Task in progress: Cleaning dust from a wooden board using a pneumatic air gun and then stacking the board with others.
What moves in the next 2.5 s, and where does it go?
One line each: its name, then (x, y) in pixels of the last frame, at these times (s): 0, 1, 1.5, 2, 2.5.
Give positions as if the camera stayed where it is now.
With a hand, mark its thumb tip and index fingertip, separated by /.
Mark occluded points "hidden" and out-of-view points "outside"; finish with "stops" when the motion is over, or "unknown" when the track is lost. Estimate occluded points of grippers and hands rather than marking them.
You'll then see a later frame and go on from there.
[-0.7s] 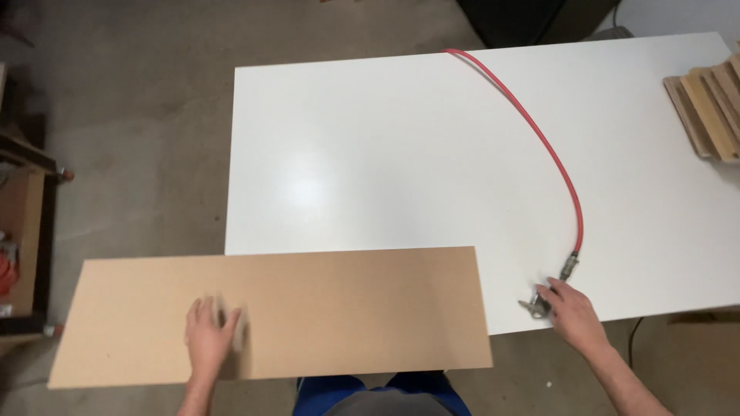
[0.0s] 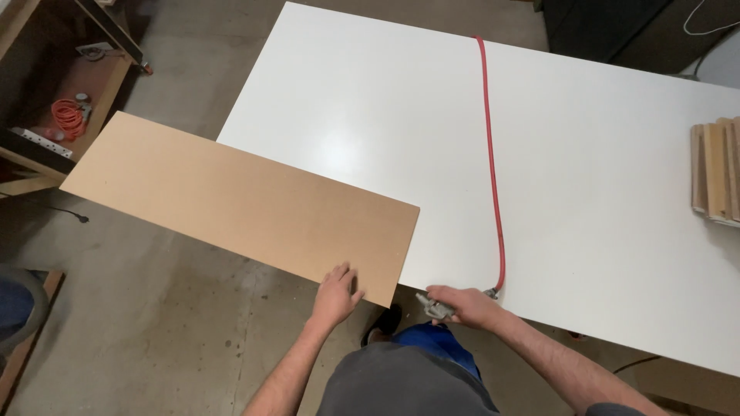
long tan wooden board: (245, 206) (270, 214) (280, 208) (267, 210) (256, 214)
metal air gun with red hose: (449, 309) (422, 317) (415, 313) (402, 253) (416, 209)
left hand: (362, 290)/(354, 270) (361, 308)/(365, 290) (368, 312)/(363, 290) (357, 299)/(355, 282) (339, 301)/(339, 280)
right hand: (437, 318)/(425, 290) (404, 314)/(411, 308) (402, 313)/(413, 308) (390, 262)/(400, 266) (392, 221)/(401, 224)

